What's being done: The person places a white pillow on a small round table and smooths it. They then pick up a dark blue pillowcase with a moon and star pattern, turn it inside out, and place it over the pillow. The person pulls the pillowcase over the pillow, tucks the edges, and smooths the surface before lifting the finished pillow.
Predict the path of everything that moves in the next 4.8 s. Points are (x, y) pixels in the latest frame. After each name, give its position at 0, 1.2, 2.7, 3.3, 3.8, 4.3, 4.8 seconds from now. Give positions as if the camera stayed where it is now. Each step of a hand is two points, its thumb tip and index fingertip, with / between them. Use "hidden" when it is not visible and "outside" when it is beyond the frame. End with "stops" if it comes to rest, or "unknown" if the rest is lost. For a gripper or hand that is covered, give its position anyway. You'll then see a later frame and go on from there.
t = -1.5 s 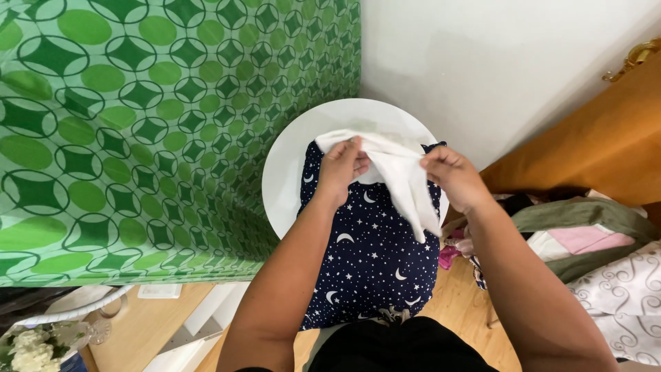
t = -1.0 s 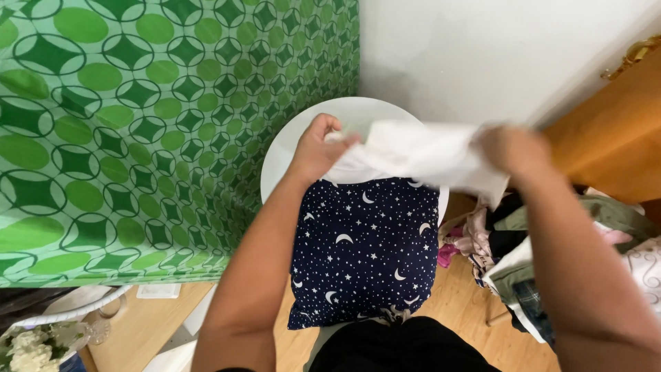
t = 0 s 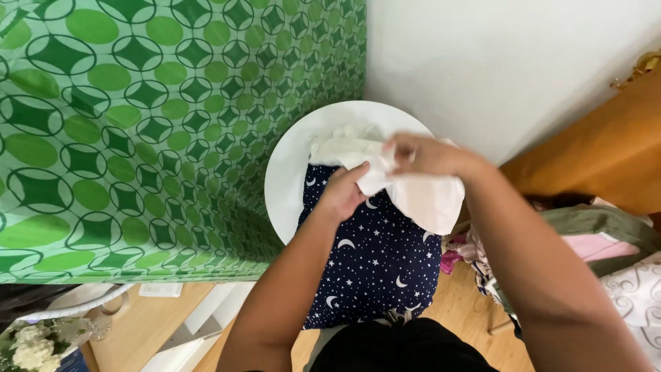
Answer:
white pillowcase: (398, 176) (401, 176) (447, 100) outside (401, 111) (399, 127) (387, 123)
left hand: (367, 165)/(373, 159) (358, 145)/(363, 140) (366, 122)/(374, 123) outside (353, 131)/(351, 135) (353, 141)/(351, 145) (322, 159)/(324, 157)
right hand: (392, 172)/(385, 149) (435, 160)/(429, 147) (528, 27)/(526, 30) outside/(593, 9) (469, 141)/(466, 142) (460, 176)/(459, 175) (436, 172)/(454, 149)

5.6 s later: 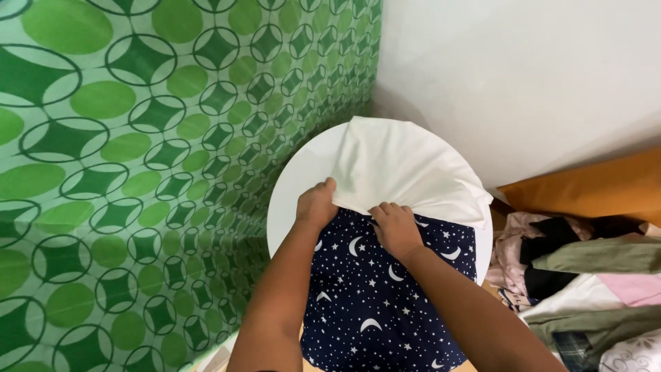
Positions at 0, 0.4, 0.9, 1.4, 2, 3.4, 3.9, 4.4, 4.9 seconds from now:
white pillowcase: (405, 170) (396, 172) (391, 173) (390, 161) (390, 160) (397, 190) (394, 185) (425, 211) (419, 187)
navy moon-and-star pillow: (387, 289) (387, 289) (387, 289) (388, 275) (383, 277) (395, 293) (389, 286) (376, 283) (384, 280)
left hand: (334, 197)/(330, 188) (314, 191)/(317, 200) (322, 234)/(316, 229) (309, 233)/(308, 219) (348, 196)/(349, 189) (373, 264)/(368, 248) (455, 220)/(453, 209) (492, 307)/(479, 304) (349, 216)/(342, 203)
right hand: (375, 226)/(372, 211) (390, 226)/(381, 212) (415, 227)/(404, 210) (352, 272)/(361, 229) (340, 242)/(353, 205) (390, 261)/(390, 237) (442, 250)/(444, 243) (439, 240)/(444, 227) (454, 244)/(464, 238)

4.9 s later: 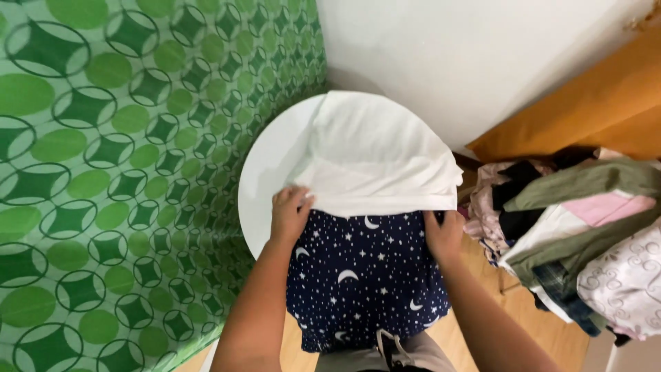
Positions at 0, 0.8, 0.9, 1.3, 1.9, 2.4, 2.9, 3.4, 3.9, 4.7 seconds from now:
white pillowcase: (380, 157) (354, 156) (355, 157) (369, 174) (340, 177) (202, 140) (338, 132) (356, 132) (372, 117) (369, 137)
navy moon-and-star pillow: (367, 258) (365, 266) (365, 266) (368, 270) (353, 290) (279, 311) (324, 257) (371, 259) (359, 229) (336, 231)
left hand: (315, 199)/(306, 188) (302, 236)/(292, 242) (305, 235)/(290, 236) (310, 228)/(295, 225) (292, 233)/(287, 221) (146, 232)/(151, 187) (429, 199)/(419, 178) (336, 162)/(346, 175) (332, 31)/(327, 33) (292, 150)/(289, 147)
right hand: (426, 208)/(435, 201) (363, 221)/(379, 198) (392, 209)/(397, 185) (410, 245)/(411, 228) (389, 214)/(394, 198) (337, 171)/(332, 149) (425, 188)/(424, 186) (404, 171)/(405, 148) (374, 183)/(370, 164) (336, 213)/(351, 176)

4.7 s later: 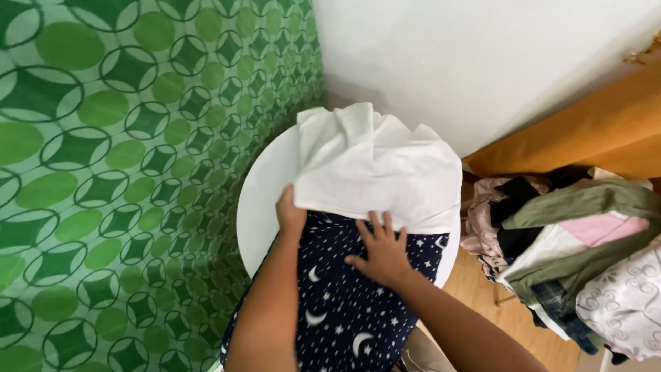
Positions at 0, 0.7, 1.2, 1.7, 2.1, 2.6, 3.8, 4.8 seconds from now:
white pillowcase: (377, 174) (361, 180) (374, 174) (392, 182) (361, 163) (360, 151) (301, 173) (336, 161)
navy moon-and-star pillow: (346, 279) (347, 291) (343, 274) (351, 274) (367, 256) (392, 242) (378, 241) (391, 251)
left hand: (297, 187)/(294, 182) (320, 246)/(314, 233) (408, 213)/(395, 189) (372, 201)/(360, 181) (284, 181)/(282, 188) (309, 204)/(313, 201) (374, 158)/(374, 162) (310, 222)/(293, 215)
right hand: (346, 260)/(360, 219) (428, 215)/(443, 191) (416, 235)/(417, 255) (398, 277)/(411, 254) (417, 231)/(412, 220) (330, 257)/(331, 215) (379, 202)/(377, 187) (362, 233)/(374, 171)

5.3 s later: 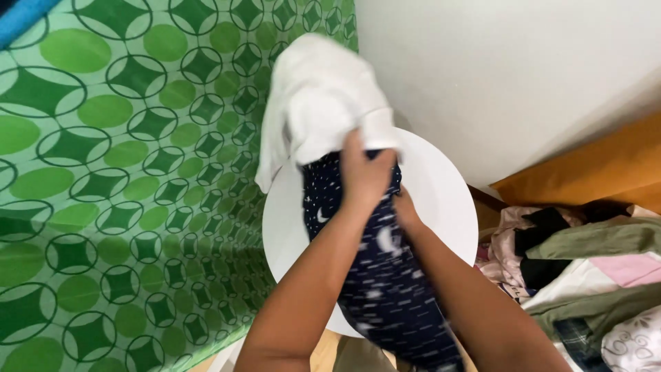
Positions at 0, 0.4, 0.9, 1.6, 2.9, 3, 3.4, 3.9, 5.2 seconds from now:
white pillowcase: (325, 103) (371, 132) (371, 143) (364, 174) (378, 176) (377, 180) (381, 185) (364, 188) (366, 201)
navy moon-and-star pillow: (374, 238) (392, 235) (397, 243) (394, 263) (401, 280) stops
left hand: (392, 149)/(372, 130) (371, 173)/(373, 161) (372, 171)/(369, 170) (371, 239)/(372, 227) (386, 223)/(384, 212) (395, 236)/(391, 220) (322, 217)/(319, 205) (375, 265)/(372, 260) (382, 235)/(385, 224)
right hand: (384, 193)/(383, 180) (447, 218)/(448, 210) (362, 229)/(377, 188) (406, 197)/(419, 176) (401, 239)/(395, 195) (423, 215)/(411, 193) (407, 250)/(409, 218) (426, 203)/(420, 190) (428, 212)/(423, 219)

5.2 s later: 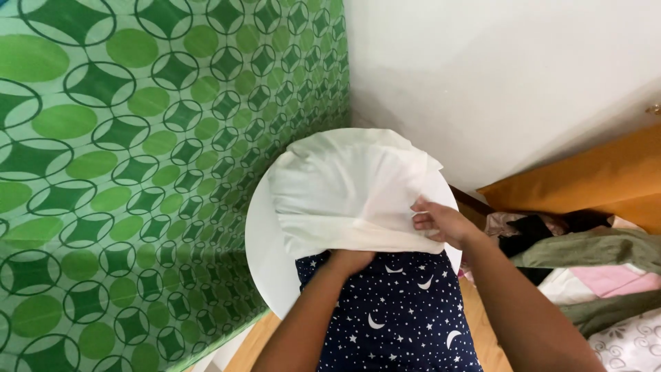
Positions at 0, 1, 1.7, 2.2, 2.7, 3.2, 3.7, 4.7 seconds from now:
white pillowcase: (353, 193) (347, 188) (341, 179) (349, 177) (343, 183) stops
left hand: (367, 226)/(371, 215) (347, 192)/(357, 181) (341, 176)/(361, 166) (362, 181)/(362, 176) (352, 184)/(359, 175) (308, 192)/(326, 169) (341, 201)/(359, 181) (333, 195)/(352, 184)
right hand: (412, 205)/(409, 212) (395, 165)/(400, 164) (393, 164)/(395, 154) (405, 155)/(393, 156) (388, 175)/(382, 170) (421, 206)/(427, 213) (380, 186)/(384, 169) (396, 194)/(398, 179)

